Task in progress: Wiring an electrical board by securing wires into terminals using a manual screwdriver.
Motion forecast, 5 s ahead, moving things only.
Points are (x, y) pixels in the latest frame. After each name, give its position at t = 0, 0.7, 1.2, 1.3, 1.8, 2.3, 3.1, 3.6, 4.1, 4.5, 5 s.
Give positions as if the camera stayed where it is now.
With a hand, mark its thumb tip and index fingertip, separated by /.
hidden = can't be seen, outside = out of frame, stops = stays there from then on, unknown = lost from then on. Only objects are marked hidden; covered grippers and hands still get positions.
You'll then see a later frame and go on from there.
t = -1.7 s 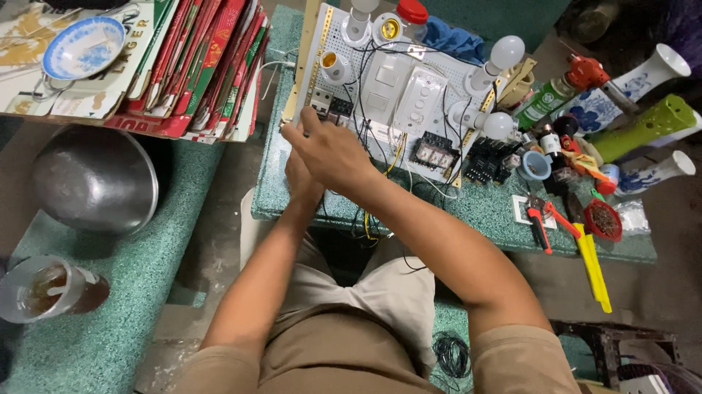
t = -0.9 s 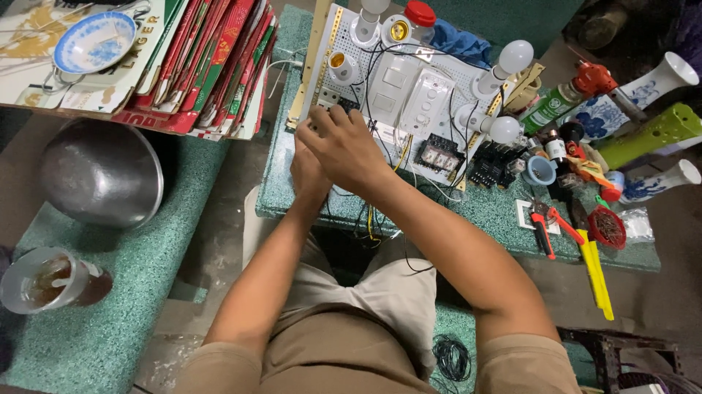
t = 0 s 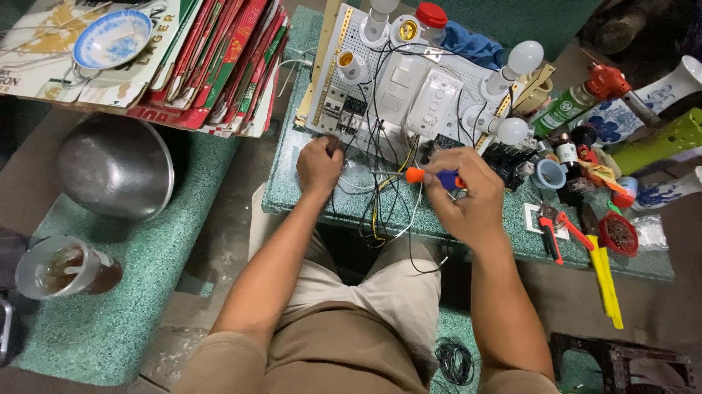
orange and blue screwdriver: (416, 175) (412, 189) (404, 189) (402, 189) hidden hidden hidden hidden (363, 122) (446, 185) (447, 211)
right hand: (430, 170)/(426, 173) (426, 184)/(422, 187) (418, 182)/(414, 187) (417, 182)/(412, 187) (358, 138)/(353, 138) (326, 144)/(317, 140) (324, 136)/(312, 137) (326, 133)/(318, 131) (370, 123)/(362, 118) (468, 184)/(459, 178) (466, 206)/(461, 202)

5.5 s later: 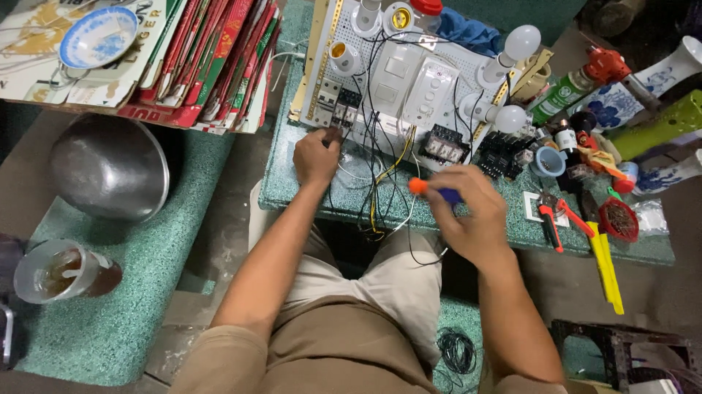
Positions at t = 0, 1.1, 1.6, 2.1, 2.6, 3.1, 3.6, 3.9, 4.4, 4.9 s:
orange and blue screwdriver: (419, 186) hidden hidden hidden hidden hidden hidden (346, 149) (479, 200) (473, 208)
white wire: (351, 175) hidden hidden hidden hidden hidden hidden hidden (333, 154) (337, 159)
left hand: (338, 139)/(335, 140) (336, 143)/(336, 147) (336, 142)/(335, 147) (335, 140)/(334, 146) (333, 137)/(330, 144) (334, 140)/(334, 142) (333, 145)/(330, 146) (332, 144)/(330, 145) (337, 158)/(331, 144) (328, 170)/(318, 151)
right hand: (429, 188)/(425, 187) (332, 143)/(319, 133) (329, 131)/(321, 125) (330, 131)/(323, 125) (324, 128)/(321, 122) (332, 122)/(328, 121) (322, 132)/(321, 135) (333, 142)/(341, 141) (501, 198)/(500, 205) (496, 192)/(491, 202)

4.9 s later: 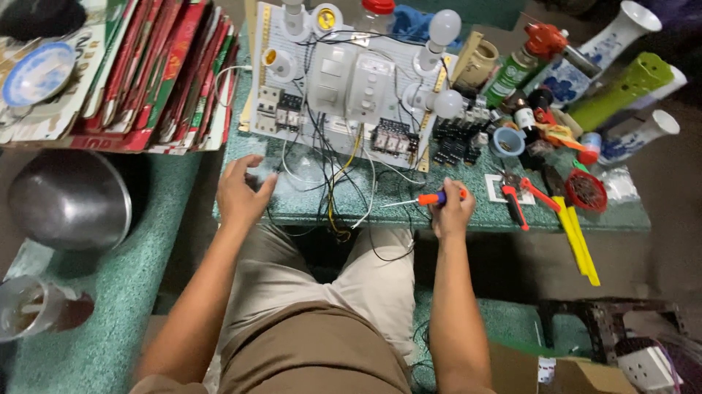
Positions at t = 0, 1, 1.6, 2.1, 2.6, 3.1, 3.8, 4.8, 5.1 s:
orange and blue screwdriver: (428, 199) (430, 195) (434, 195) (436, 194) (450, 196) (439, 138) (436, 156) stops
short black wire: (400, 104) (400, 104) (400, 104) (400, 104) (400, 104) (400, 104) (418, 111) stops
left hand: (273, 179)/(260, 161) (372, 175)/(357, 170) (362, 177)/(344, 186) (360, 182)/(353, 180) (360, 177)/(351, 178) (358, 174)/(353, 176) (411, 124)/(414, 126) (415, 125)/(410, 125) (413, 123)/(408, 124)
right hand: (448, 181)/(445, 191) (448, 177)/(444, 189) (454, 174)/(447, 188) (453, 173)/(447, 188) (455, 155)/(455, 165) (413, 136)/(414, 130) (423, 146)/(424, 131) (416, 147)/(417, 143) (417, 146)/(415, 144)

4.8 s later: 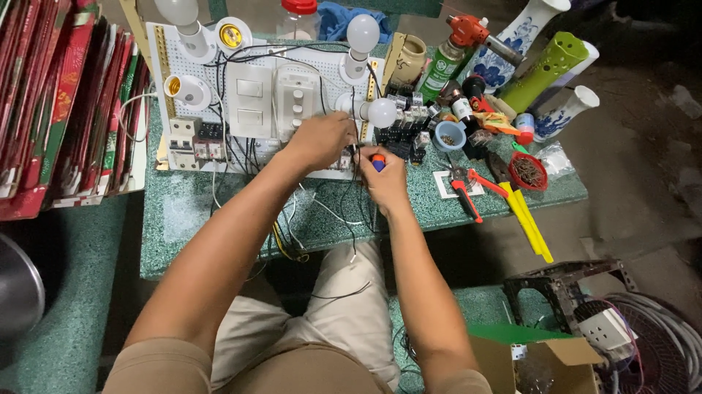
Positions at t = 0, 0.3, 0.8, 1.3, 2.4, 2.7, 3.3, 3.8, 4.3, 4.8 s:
orange and blue screwdriver: (377, 166) (376, 166) (373, 182) (372, 189) (370, 195) (412, 189) (380, 203) (374, 193) (359, 170) hidden
right hand: (358, 158)/(359, 154) (359, 158)/(357, 156) (360, 158)/(358, 158) (360, 164)/(358, 162) (360, 165)/(358, 162) (393, 190)/(392, 179) (367, 205)/(372, 207) (362, 191)/(367, 194) (345, 173)/(357, 164) (352, 170)/(352, 164)

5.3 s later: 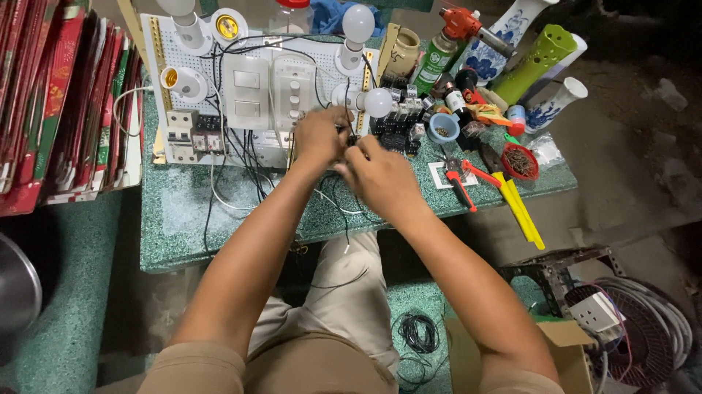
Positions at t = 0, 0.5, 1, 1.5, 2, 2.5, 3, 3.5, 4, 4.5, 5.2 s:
orange and blue screwdriver: hidden hidden (372, 162) (381, 189) (360, 237) (373, 242) (376, 245) (376, 250) (374, 253) stops
right hand: (347, 167)/(347, 160) (366, 162)/(357, 157) (366, 164)/(359, 165) (394, 192)/(398, 191) (372, 241)/(377, 239) (386, 244)/(392, 245) (391, 248)/(395, 249) (390, 252)/(394, 253) (389, 255)/(393, 256) stops

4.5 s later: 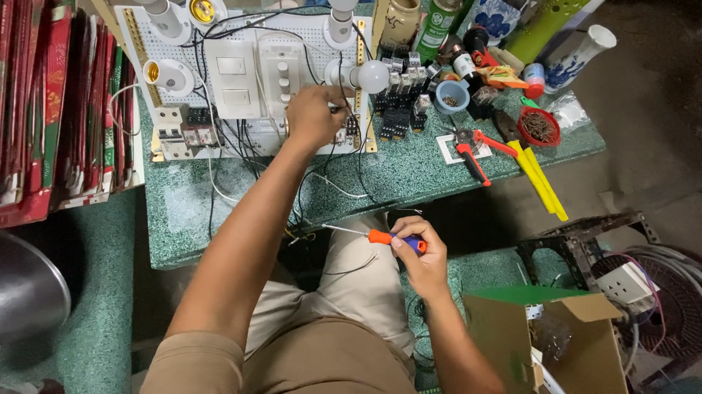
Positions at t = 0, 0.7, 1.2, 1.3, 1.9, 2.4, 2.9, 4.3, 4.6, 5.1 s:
orange and blue screwdriver: (380, 236) (379, 239) (377, 242) (376, 243) (376, 246) (375, 245) (394, 190) (371, 142) (362, 146) (395, 167)
right hand: (394, 237)/(398, 238) (393, 240)/(398, 241) (391, 243)/(396, 243) (390, 244)/(394, 244) (390, 246)/(394, 247) (389, 248)/(395, 248) (401, 200)/(409, 201) (362, 145)/(352, 139) (358, 158)/(344, 142) (403, 178)/(402, 169)

